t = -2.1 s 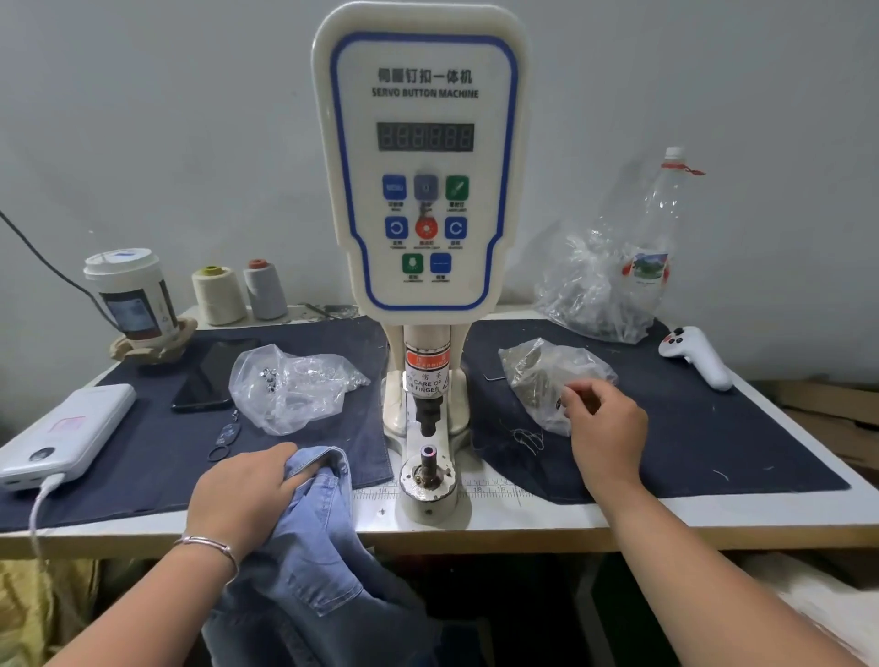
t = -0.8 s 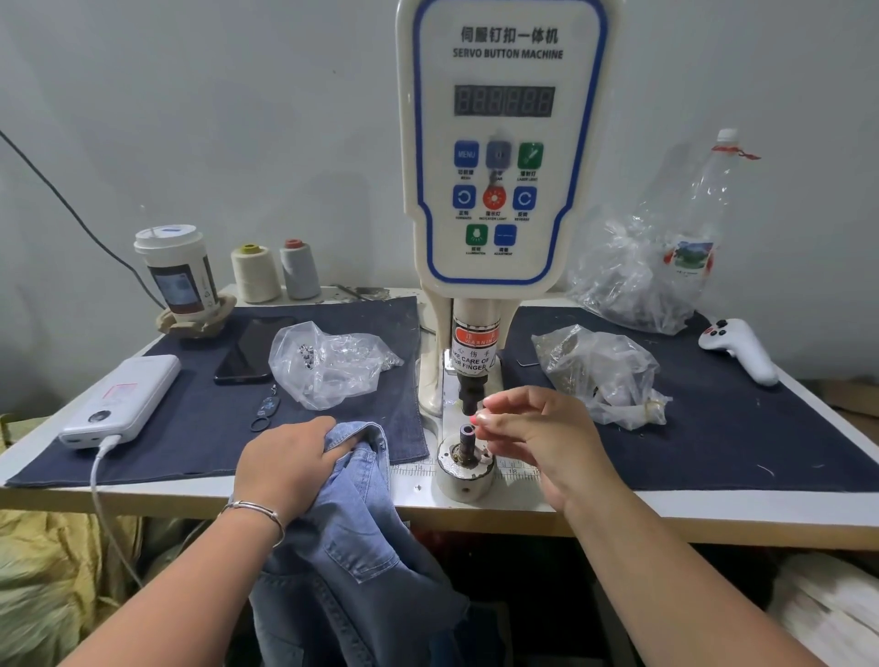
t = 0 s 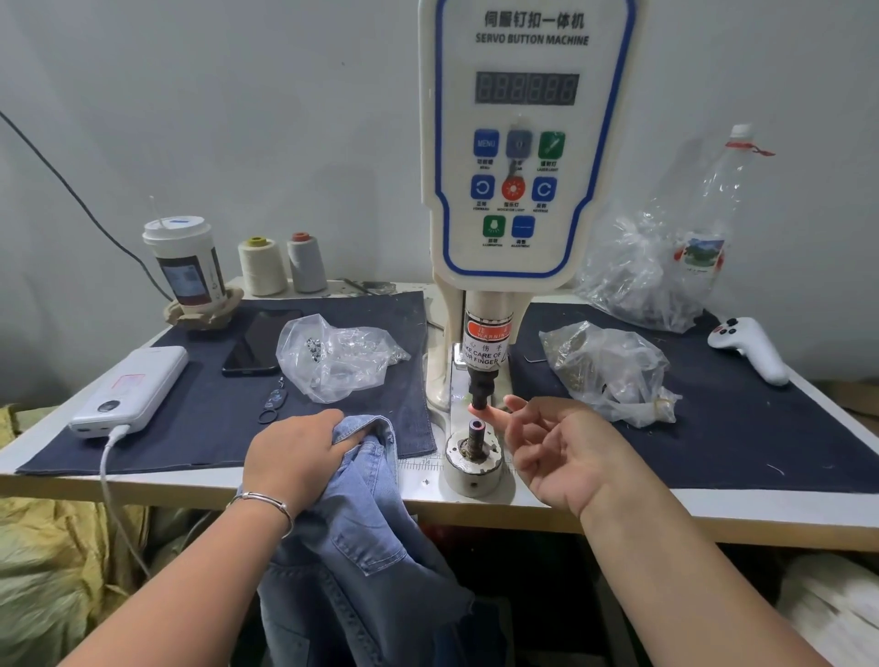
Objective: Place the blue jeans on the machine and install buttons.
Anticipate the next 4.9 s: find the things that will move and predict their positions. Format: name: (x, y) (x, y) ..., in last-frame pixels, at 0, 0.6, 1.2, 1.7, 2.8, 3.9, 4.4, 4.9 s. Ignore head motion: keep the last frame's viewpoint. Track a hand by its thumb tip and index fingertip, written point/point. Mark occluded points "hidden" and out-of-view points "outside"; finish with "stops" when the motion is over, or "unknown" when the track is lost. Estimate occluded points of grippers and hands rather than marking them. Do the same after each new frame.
blue jeans: (360, 553) (357, 566) (355, 536) (354, 533) (355, 534) (354, 537) (353, 561) (358, 552)
left hand: (364, 418)/(327, 440) (356, 421)/(335, 432) (358, 424)/(338, 433) (359, 426)/(336, 434) (359, 426)/(332, 436) (358, 429)/(331, 436) (354, 427)/(344, 427) (366, 417)/(328, 443)
right hand: (507, 429)/(504, 410) (345, 382)/(323, 376) (324, 353)/(337, 339) (331, 360)/(344, 335) (323, 363)/(320, 369) (324, 361)/(328, 369) (293, 416)/(288, 422) (581, 436)/(586, 450)

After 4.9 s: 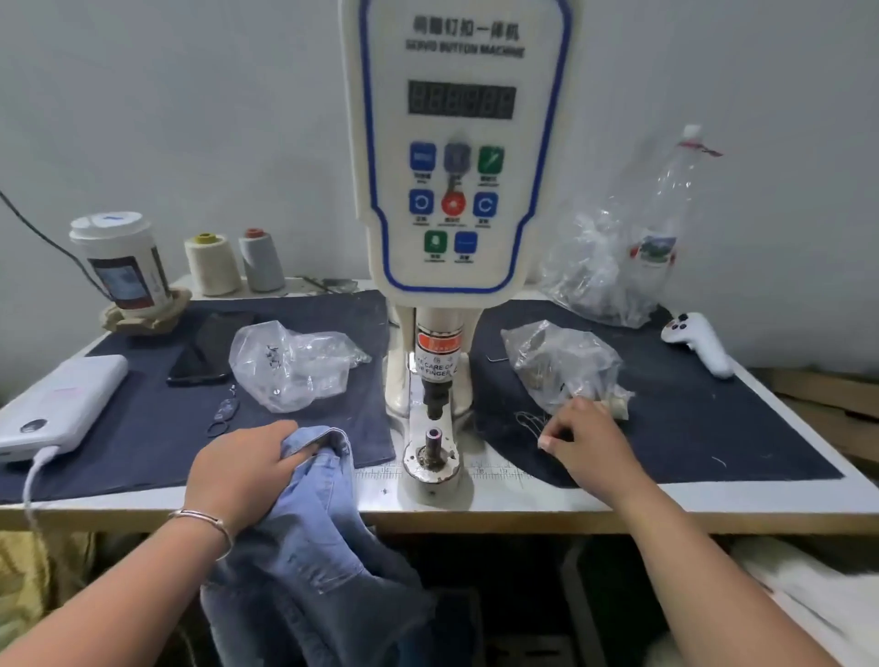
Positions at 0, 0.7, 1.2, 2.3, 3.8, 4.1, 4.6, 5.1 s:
blue jeans: (313, 567) (315, 561) (316, 546) (318, 558) outside (452, 585) (444, 543) (444, 544)
left hand: (320, 427)/(281, 455) (315, 426)/(279, 455) (313, 425)/(278, 455) (316, 429)/(275, 456) outside/(357, 619) (378, 537)/(404, 519) (373, 406)/(369, 460) (376, 433)/(361, 474)
right hand: (537, 436)/(542, 451) (535, 441)/(539, 446) (516, 417)/(518, 421) (429, 427)/(438, 427) (522, 557)/(502, 560) (507, 473)/(475, 467) (466, 390)/(467, 420) (474, 400)/(512, 430)

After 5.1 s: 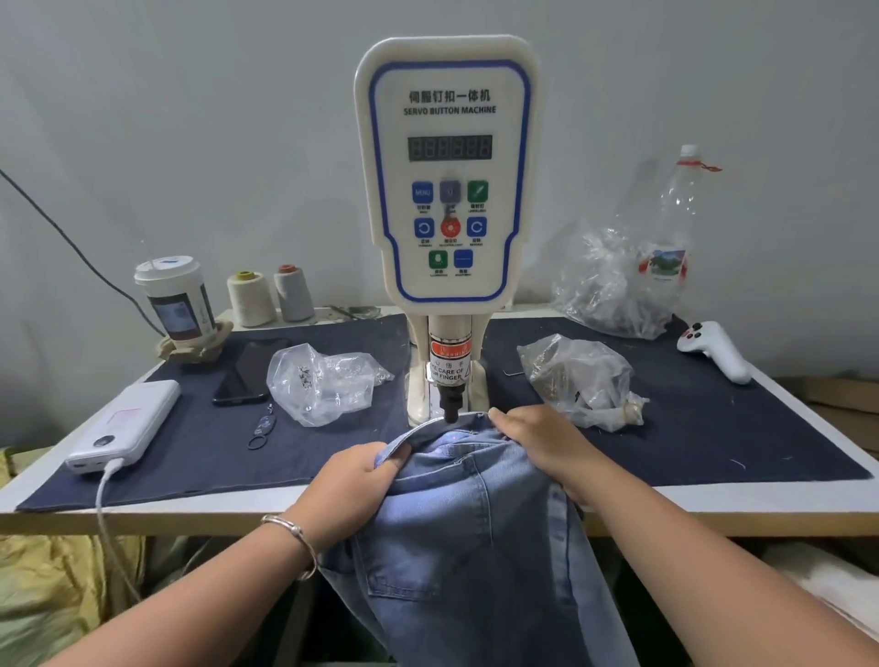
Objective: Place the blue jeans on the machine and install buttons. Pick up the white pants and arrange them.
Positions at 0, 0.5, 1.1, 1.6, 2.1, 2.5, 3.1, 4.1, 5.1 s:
blue jeans: (467, 543) (463, 537) (454, 543) (450, 541) (451, 540) (453, 533) (460, 552) outside (543, 587)
left hand: (400, 440)/(388, 478) (394, 422)/(363, 456) (403, 436)/(370, 471) (399, 439)/(375, 466) (399, 438)/(375, 466) (397, 441)/(382, 462) (397, 429)/(378, 463) (478, 590)/(461, 554) (296, 380)/(322, 348)
right hand: (490, 407)/(526, 433) (483, 406)/(515, 434) (494, 415)/(503, 430) (505, 419)/(509, 420) (507, 422)/(515, 428) (511, 423)/(516, 430) (506, 398)/(503, 398) (617, 445)/(562, 439) outside/(875, 461)

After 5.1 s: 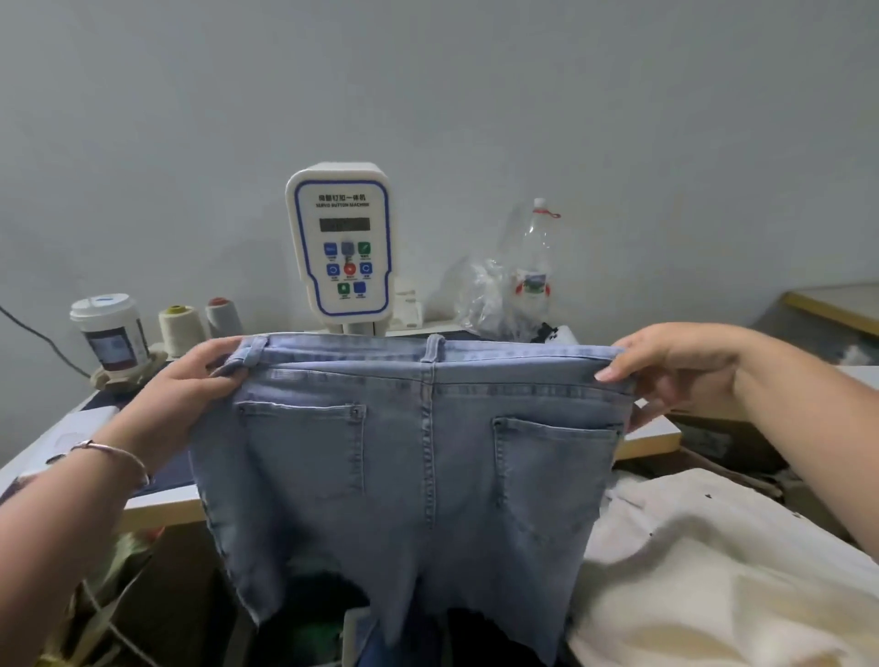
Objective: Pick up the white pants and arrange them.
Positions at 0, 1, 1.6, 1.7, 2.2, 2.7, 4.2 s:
blue jeans: (419, 481) outside outside outside outside outside hidden
left hand: (247, 378)/(266, 353) (791, 149)/(789, 161) outside/(822, 513) outside/(755, 479) (761, 581)/(687, 510) (632, 544)/(612, 529) outside

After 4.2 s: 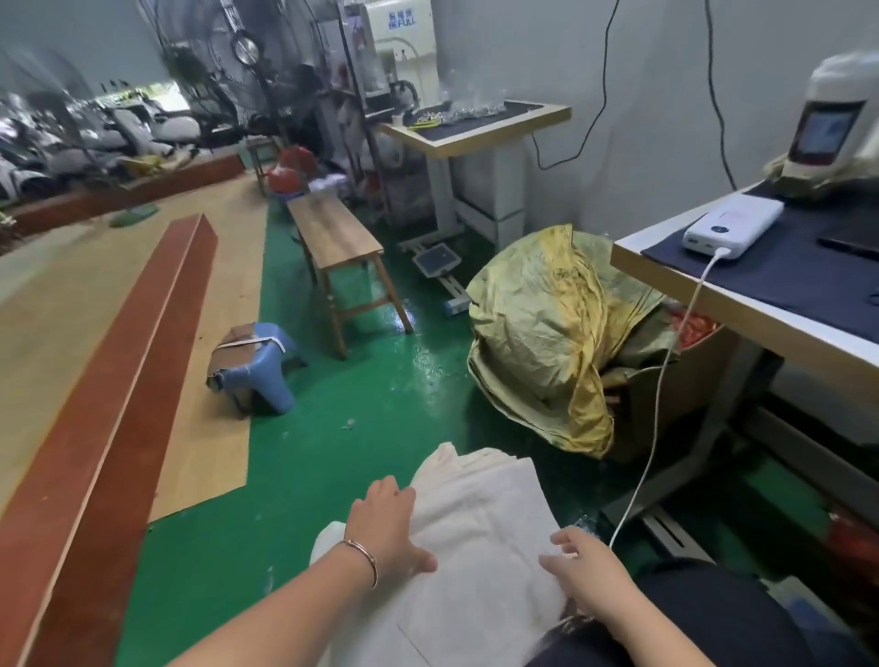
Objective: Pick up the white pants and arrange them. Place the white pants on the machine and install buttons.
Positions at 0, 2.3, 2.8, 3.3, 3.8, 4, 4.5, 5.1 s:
white pants: (467, 571) hidden hidden outside outside outside outside outside

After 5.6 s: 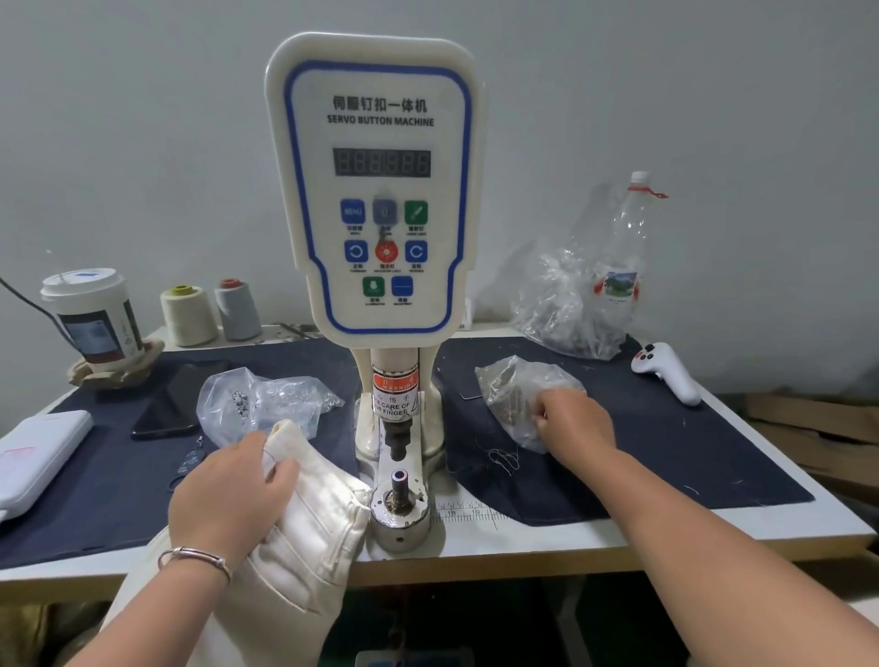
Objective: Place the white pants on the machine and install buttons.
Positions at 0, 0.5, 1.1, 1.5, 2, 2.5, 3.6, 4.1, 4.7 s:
white pants: (282, 571) (276, 583) (272, 590) (274, 594) (255, 585) (261, 559) stops
small metal button cap: hidden (446, 432) (404, 458) hidden hidden hidden hidden hidden hidden
left hand: (270, 458)/(256, 476) (270, 455)/(255, 474) (274, 455)/(259, 471) (274, 454)/(258, 469) (245, 453)/(231, 467) (247, 464)/(235, 484) (251, 463)/(224, 485) (244, 465)/(223, 485) (244, 465)/(229, 484)
right hand: (547, 415)/(543, 417) (448, 434)/(447, 441) (399, 467)/(399, 470) (412, 467)/(394, 467) (350, 517)/(334, 508) (243, 418)/(236, 404) (247, 430)/(236, 427) (249, 430)/(237, 432) (260, 428)/(258, 422)

